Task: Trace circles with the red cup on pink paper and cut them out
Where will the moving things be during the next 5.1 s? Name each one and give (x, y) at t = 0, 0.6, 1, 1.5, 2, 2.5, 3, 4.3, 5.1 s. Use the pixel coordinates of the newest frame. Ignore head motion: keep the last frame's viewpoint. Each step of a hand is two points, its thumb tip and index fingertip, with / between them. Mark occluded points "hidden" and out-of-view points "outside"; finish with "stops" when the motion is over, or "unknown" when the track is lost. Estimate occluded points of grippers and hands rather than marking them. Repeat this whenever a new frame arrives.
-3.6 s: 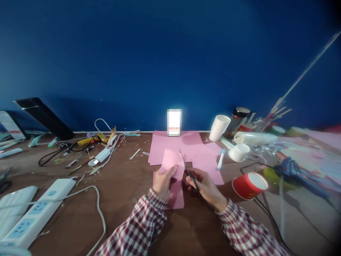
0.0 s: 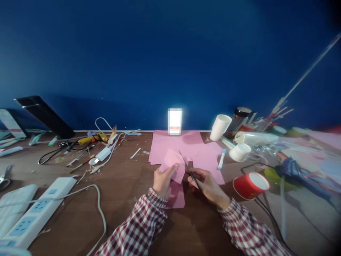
black-handled scissors: (190, 173) (190, 171) (193, 169) (195, 169) (226, 163) (263, 139) (265, 134) (265, 130) (195, 161)
right hand: (188, 178)/(185, 175) (188, 176)/(186, 173) (189, 171)/(189, 168) (191, 170)/(191, 166) (218, 167)/(218, 154) (264, 130)/(259, 132) (268, 122)/(266, 129) (264, 121)/(257, 126) (190, 167)/(194, 156)

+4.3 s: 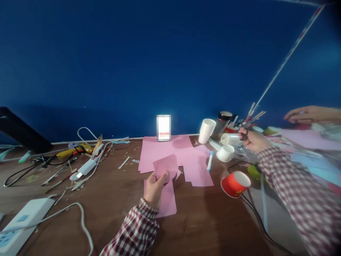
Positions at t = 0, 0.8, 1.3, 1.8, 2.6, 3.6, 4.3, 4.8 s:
small pink paper piece: (166, 166) (167, 167) (174, 172) (176, 168) (173, 168) (171, 171) (168, 173) (165, 168)
black-handled scissors: (244, 132) (184, 166) (188, 168) (192, 165) (191, 166) (188, 168) (177, 192) (172, 190)
left hand: (169, 171)/(168, 169) (170, 171)/(167, 170) (176, 178)/(172, 172) (179, 179)/(177, 174) (175, 174)/(173, 175) (176, 175)/(175, 175) (172, 177)/(173, 177) (170, 174)/(169, 173)
right hand: (242, 124)/(237, 128) (179, 172)/(182, 161) (182, 171)/(185, 161) (184, 169)/(189, 160) (184, 169)/(188, 161) (181, 172)/(185, 163) (173, 191)/(171, 191) (217, 185)/(214, 191)

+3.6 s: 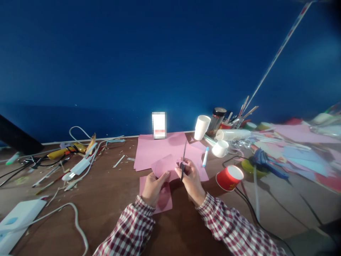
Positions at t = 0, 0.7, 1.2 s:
black-handled scissors: (183, 164) (171, 188) (167, 186)
right hand: (176, 168)/(180, 160) (167, 187)/(166, 187) (210, 178)/(207, 184)

